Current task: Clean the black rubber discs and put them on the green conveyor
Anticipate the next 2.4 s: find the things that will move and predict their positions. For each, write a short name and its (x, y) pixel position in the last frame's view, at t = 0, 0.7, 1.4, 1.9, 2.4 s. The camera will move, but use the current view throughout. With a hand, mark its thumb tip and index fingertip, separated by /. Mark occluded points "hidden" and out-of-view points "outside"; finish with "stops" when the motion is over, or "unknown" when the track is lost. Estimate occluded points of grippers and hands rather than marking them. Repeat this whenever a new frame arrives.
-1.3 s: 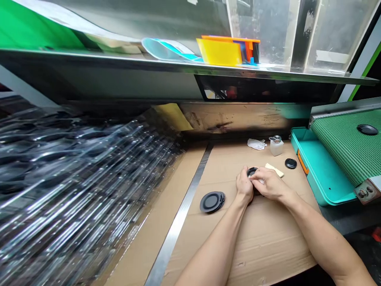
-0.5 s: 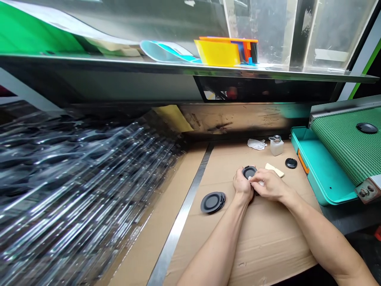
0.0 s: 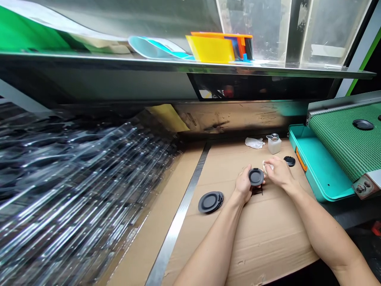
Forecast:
black rubber disc: (256, 177) (247, 170) (248, 168) (252, 169) (254, 170)
white cloth rag: (264, 165) (272, 190) stops
left hand: (251, 165)/(260, 170) (238, 160)/(254, 163) (242, 163)/(249, 158) (245, 166)/(252, 161) (247, 165)/(258, 161)
right hand: (266, 166)/(262, 165) (268, 165)/(270, 160) (260, 168)/(261, 160) (270, 173)/(269, 166) outside

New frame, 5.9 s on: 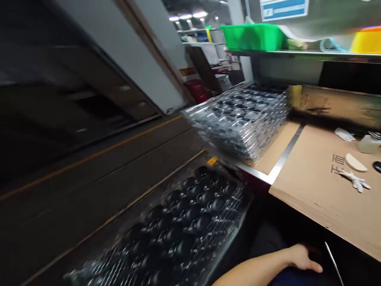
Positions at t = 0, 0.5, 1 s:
left hand: (326, 280)/(324, 264) (326, 252)/(325, 247) (319, 254)/(318, 243)

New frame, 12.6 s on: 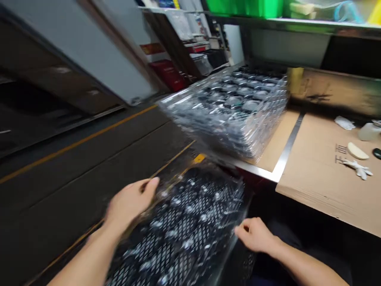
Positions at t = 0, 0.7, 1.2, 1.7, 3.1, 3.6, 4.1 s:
white cloth rag: (358, 168) (358, 168) (358, 168) (344, 156) (346, 175) stops
cream half-round sponge: (357, 151) (357, 151) (352, 151) (345, 145) (339, 143) hidden hidden
left hand: (158, 180)/(154, 184) (337, 189)/(340, 181) (331, 185)/(332, 179) (327, 183)/(330, 174) (343, 167)/(342, 159) outside outside
right hand: (236, 227)/(240, 239) (371, 181)/(363, 187) (346, 157)/(348, 154) (339, 160)/(337, 158) (339, 145)/(337, 143) unknown

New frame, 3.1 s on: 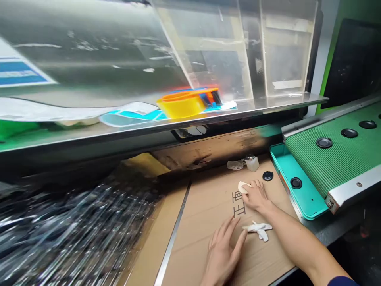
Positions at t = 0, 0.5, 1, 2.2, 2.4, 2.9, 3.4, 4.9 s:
black rubber disc: (324, 143) (324, 143) (264, 163) (231, 195) (227, 202) (227, 196) (231, 197) (228, 199)
cream half-round sponge: (243, 188) hidden hidden (229, 201) (230, 199) (232, 201) (235, 204) (230, 202)
left hand: (244, 230)/(244, 215) (314, 141)/(309, 135) (269, 157)/(261, 157) (225, 192)/(231, 189) (226, 193)/(232, 189) (222, 191)/(229, 187) (225, 193)/(232, 189) (225, 194)/(231, 191)

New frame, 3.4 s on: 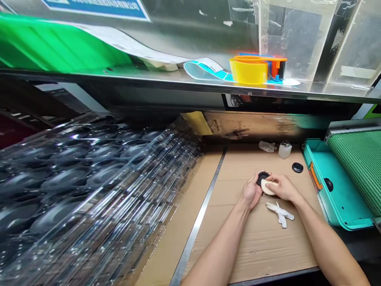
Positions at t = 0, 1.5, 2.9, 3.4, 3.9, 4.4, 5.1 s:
black rubber disc: (263, 178) (259, 179) (262, 184) (265, 187) (267, 189) (267, 190) (259, 178)
white cloth rag: (280, 213) (280, 213) (268, 177) (268, 181) (270, 183) (270, 183) (291, 173)
cream half-round sponge: (268, 187) (263, 183) (275, 176) stops
left hand: (258, 172)/(264, 171) (257, 173)/(263, 173) (255, 170)/(267, 182) (261, 174)/(268, 192) (265, 174)/(270, 192) (267, 175)/(271, 194) (269, 181)/(253, 164)
right hand: (267, 182)/(265, 179) (264, 180)/(266, 177) (269, 179)/(265, 177) (268, 182)/(270, 186) (271, 185)/(272, 189) (272, 185)/(273, 191) (290, 172)/(291, 171)

